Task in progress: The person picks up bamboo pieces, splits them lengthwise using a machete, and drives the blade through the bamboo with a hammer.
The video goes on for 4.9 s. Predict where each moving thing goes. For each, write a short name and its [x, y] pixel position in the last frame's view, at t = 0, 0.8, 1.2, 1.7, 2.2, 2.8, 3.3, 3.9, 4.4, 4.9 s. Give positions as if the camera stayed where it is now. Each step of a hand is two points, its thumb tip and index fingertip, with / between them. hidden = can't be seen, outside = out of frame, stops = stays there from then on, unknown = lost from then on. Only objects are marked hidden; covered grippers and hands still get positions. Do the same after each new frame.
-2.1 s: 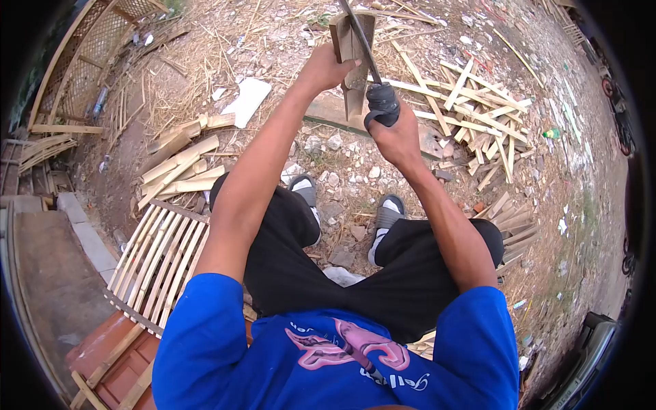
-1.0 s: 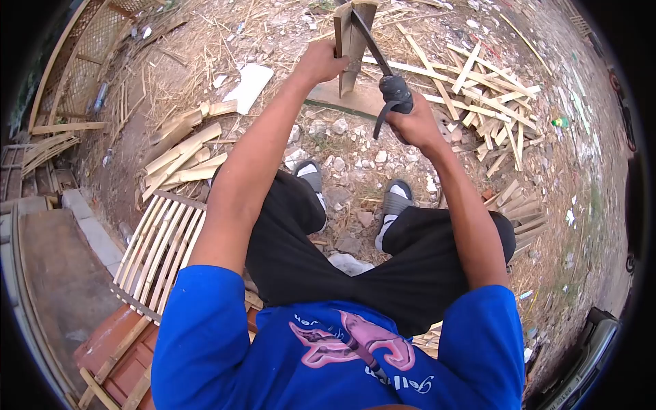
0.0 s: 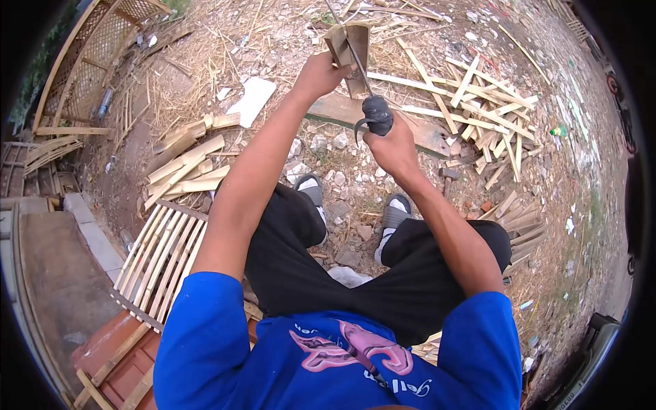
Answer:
machete with black wrapped handle: [367, 86] [386, 84] [372, 87] [374, 93] [373, 89] [382, 84] [371, 87] [392, 90] [376, 73] [374, 91]
weathered bamboo piece: [352, 56] [353, 56] [352, 56] [342, 60] [342, 61] [364, 58] [354, 54] [351, 67] [352, 50] [361, 65]
left hand: [353, 68]/[344, 65] [348, 62]/[340, 59] [362, 68]/[348, 62] [349, 72]/[343, 61] [351, 73]/[343, 64] [337, 102]/[335, 64] [362, 79]/[351, 70] [353, 86]/[350, 73] [363, 53]/[359, 41] [349, 100]/[338, 65]
right hand: [369, 132]/[375, 120] [388, 126]/[391, 118] [365, 128]/[369, 117] [379, 136]/[374, 120] [375, 127]/[372, 115] [376, 125]/[377, 112] [369, 130]/[369, 117] [401, 135]/[400, 126] [367, 121]/[373, 107] [367, 135]/[373, 124]

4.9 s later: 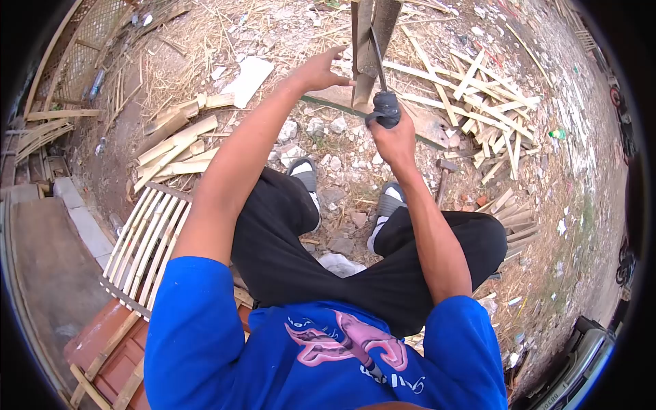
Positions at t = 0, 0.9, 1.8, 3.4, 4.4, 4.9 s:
machete with black wrapped handle: [381, 77] [386, 75] [396, 86] [359, 64] [357, 57] [346, 56]
hammer with wooden handle: [443, 184] [443, 184] [443, 184] [443, 184] [519, 51] [529, 17]
left hand: [353, 84]/[343, 47] [376, 69]/[363, 53] [374, 66]/[363, 60] [350, 101]/[340, 75] [344, 95]/[335, 72] [338, 92]/[329, 70]
right hand: [372, 122]/[378, 111] [374, 120]/[380, 111] [395, 131]/[395, 119] [443, 203]/[450, 202] [488, 72]/[493, 92] [482, 26]/[494, 41]

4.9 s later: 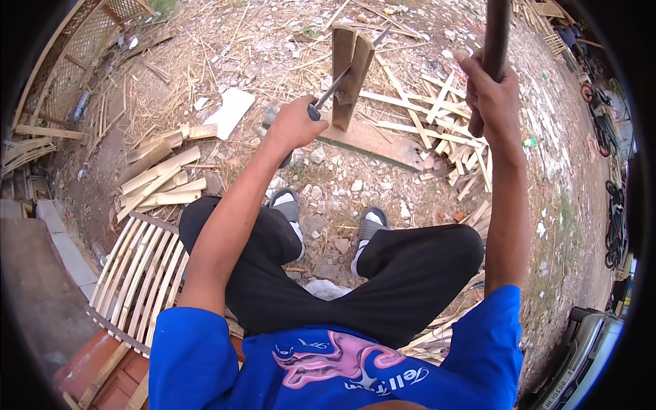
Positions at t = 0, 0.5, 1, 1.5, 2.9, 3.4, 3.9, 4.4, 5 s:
machete with black wrapped handle: [330, 90] [332, 89] [322, 87] [340, 108] [331, 104] [331, 109] [326, 109] [336, 110] [329, 108]
hammer with wooden handle: [495, 46] [415, 130] [424, 70] [395, 128] [429, 87] [413, 94] [396, 185] [423, 87] [399, 166]
weathered bamboo piece: [348, 76] [346, 73] [338, 75] [364, 88] [350, 82] [350, 84] [341, 83] [354, 86] [341, 82]
left hand: [323, 125]/[314, 103] [318, 124]/[306, 106] [316, 122]/[305, 113] [323, 136]/[315, 124] [326, 134]/[313, 127] stops
right hand: [454, 60]/[464, 72] [415, 160]/[422, 160] [420, 107]/[428, 111] [390, 143]/[396, 143] [411, 119]/[416, 120] [409, 127]/[414, 128] [410, 199]/[413, 197] [400, 119]/[407, 120] [410, 185]/[415, 183]

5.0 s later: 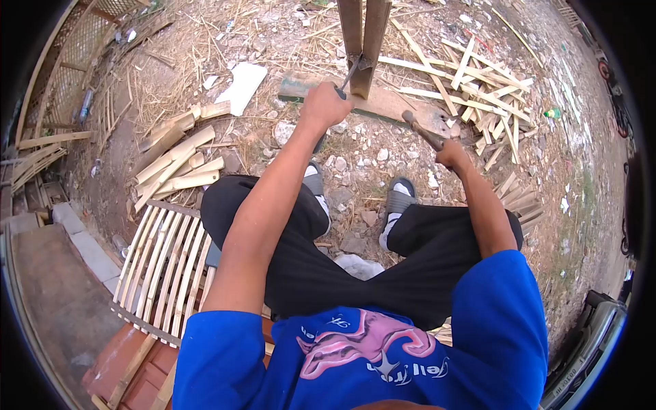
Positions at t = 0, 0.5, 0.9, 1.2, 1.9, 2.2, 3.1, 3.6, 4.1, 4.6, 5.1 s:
machete with black wrapped handle: [350, 75] [377, 95] [377, 103] [378, 109] [379, 114] [389, 112] [352, 124] stops
hammer with wooden handle: [427, 134] [435, 154] [441, 168] stops
weathered bamboo piece: [362, 46] [374, 41] [367, 50] [372, 59] [352, 62] [325, 44] [304, 44] [331, 45] [386, 63] [380, 45] [464, 189]
narrow bamboo slat: hidden hidden hidden hidden [445, 100] [445, 100] [435, 137] [506, 78] [480, 68] [466, 79] [514, 227]
left hand: [350, 101]/[335, 99] [370, 74]/[376, 95] [385, 49]/[360, 17] [389, 49]/[377, 37] [371, 35]/[370, 27] [347, 10]/[337, 1] outside outside outside outside unknown
right hand: [439, 155]/[444, 153] [382, 104]/[384, 106] [365, 116]/[375, 123] [372, 133]/[376, 130] [382, 140]/[385, 141] [389, 145]/[399, 140] [403, 140]/[406, 129] [488, 52]/[489, 43] [436, 62]/[433, 53] [422, 78]/[421, 69] unknown

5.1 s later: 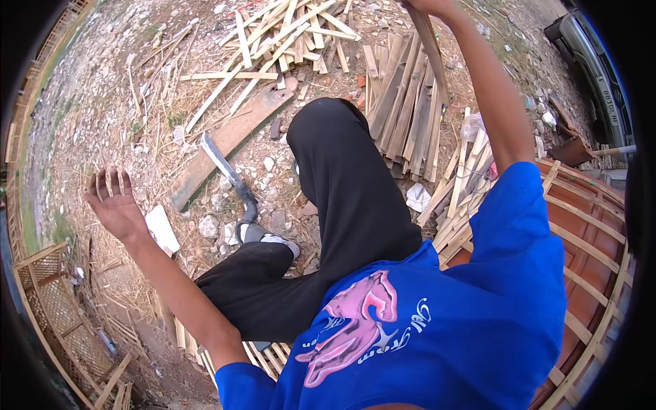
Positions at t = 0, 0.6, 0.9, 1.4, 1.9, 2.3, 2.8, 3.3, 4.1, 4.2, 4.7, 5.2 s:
weathered bamboo piece: [314, 120] [425, 122] [427, 120] [433, 124] [430, 117] [430, 117] [430, 117] [430, 117] [430, 117] [430, 117] hidden hidden
narrow bamboo slat: [368, 92] [453, 95] [457, 108] [441, 132] [448, 138] [441, 119] [445, 123] [445, 119] [439, 118] [439, 118] hidden hidden

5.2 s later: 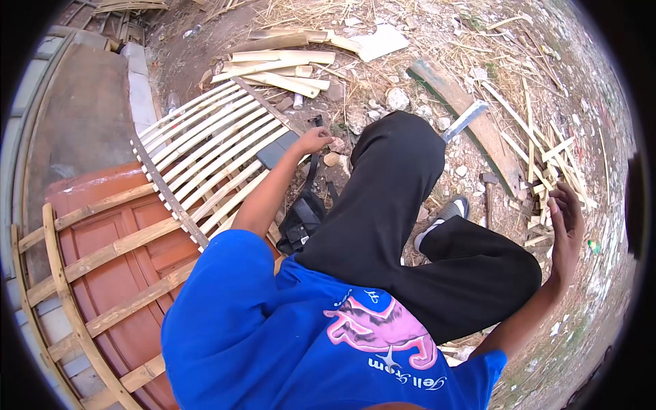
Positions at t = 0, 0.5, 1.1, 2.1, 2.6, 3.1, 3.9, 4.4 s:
wide curved bamboo piece: [282, 83] [282, 83] [282, 83] [284, 66] [328, 10] [516, 54] [547, 105] [544, 86]
left hand: [334, 140]/[329, 139] [320, 106]/[315, 92] [326, 110]/[323, 97] [324, 73]/[315, 72] outside [524, 32]/[508, 6] [556, 95]/[548, 79] [552, 80]/[544, 65]
right hand: [556, 205]/[560, 187] [531, 191]/[532, 180] [514, 172]/[515, 158] [518, 179]/[521, 164] [533, 235]/[548, 225] [459, 362]/[472, 340] [473, 168]/[477, 161] [435, 153]/[442, 165]

